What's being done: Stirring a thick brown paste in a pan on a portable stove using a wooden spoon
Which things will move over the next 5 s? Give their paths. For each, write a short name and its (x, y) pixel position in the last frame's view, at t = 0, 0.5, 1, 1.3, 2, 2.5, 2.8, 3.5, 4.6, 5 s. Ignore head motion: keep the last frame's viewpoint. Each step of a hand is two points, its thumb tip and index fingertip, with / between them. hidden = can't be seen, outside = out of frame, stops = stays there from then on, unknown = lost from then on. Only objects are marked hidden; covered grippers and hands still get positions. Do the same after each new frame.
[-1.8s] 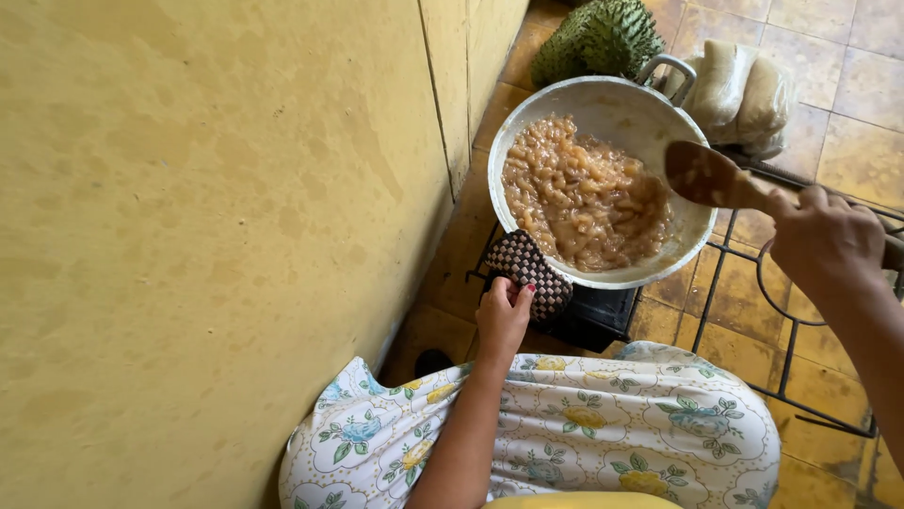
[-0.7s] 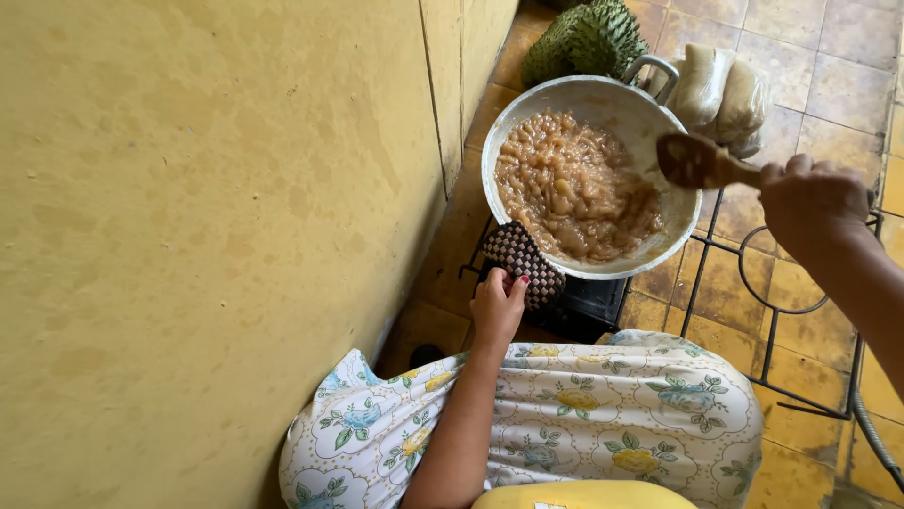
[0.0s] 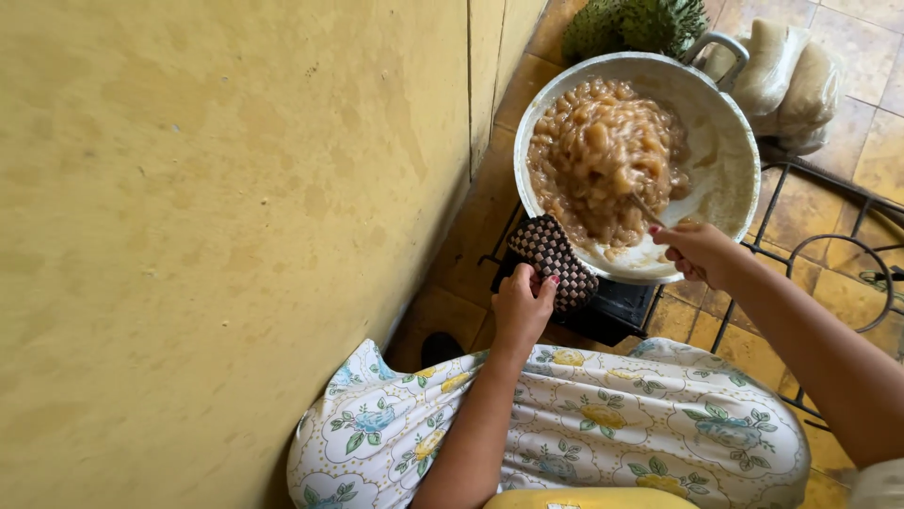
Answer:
wooden spoon: (647, 213) (722, 207) (735, 199) (809, 168) (681, 178) (794, 224) (693, 201) (788, 228) (766, 229) (650, 232)
right hand: (654, 233)/(657, 250) (745, 215)/(716, 244) (763, 217)/(787, 224) (844, 183)/(865, 199) (721, 191)/(725, 164) (831, 240)/(822, 249) (708, 217)/(717, 217) (820, 239)/(824, 250) (800, 247)/(818, 248) (653, 255)/(671, 241)

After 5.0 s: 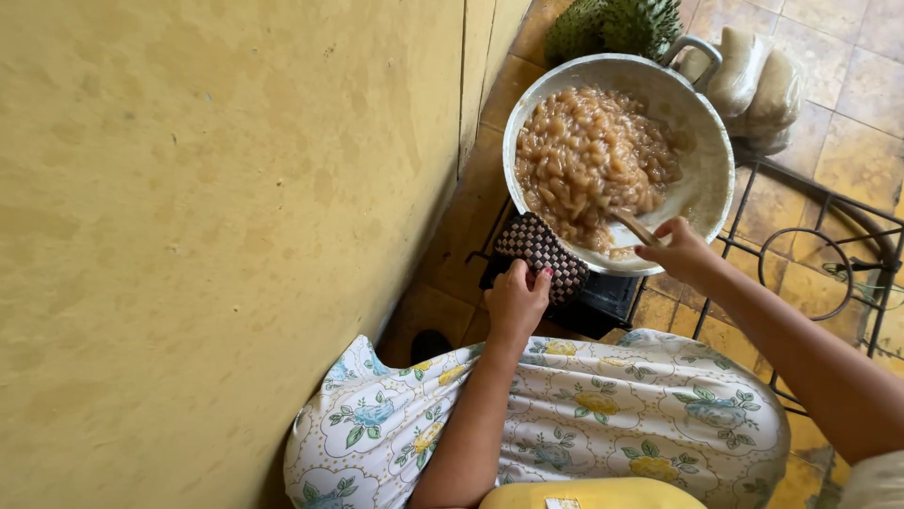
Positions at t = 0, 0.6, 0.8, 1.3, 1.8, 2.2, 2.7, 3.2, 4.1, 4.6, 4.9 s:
wooden spoon: (634, 228) (693, 202) (728, 163) (762, 231) (733, 250) (747, 254) (747, 254) (747, 254) (733, 230) (732, 186) (706, 176)
left hand: (549, 273)/(532, 286) (543, 274)/(527, 287) (544, 273)/(527, 286) (527, 268)/(523, 285) (518, 343)/(511, 343) (525, 321)/(512, 320) (531, 312)/(517, 312) (528, 320)/(528, 323) (539, 292)/(537, 264) (542, 277)/(513, 251) (539, 275)/(512, 250)
right hand: (638, 249)/(655, 237) (713, 217)/(700, 223) (740, 206)/(739, 208) (792, 251)/(794, 252) (736, 279)/(762, 250) (768, 419)/(783, 372) (718, 416)/(724, 364) (700, 392)/(702, 351) (761, 252)/(764, 250) (753, 201)/(760, 210) (745, 188)/(744, 175)

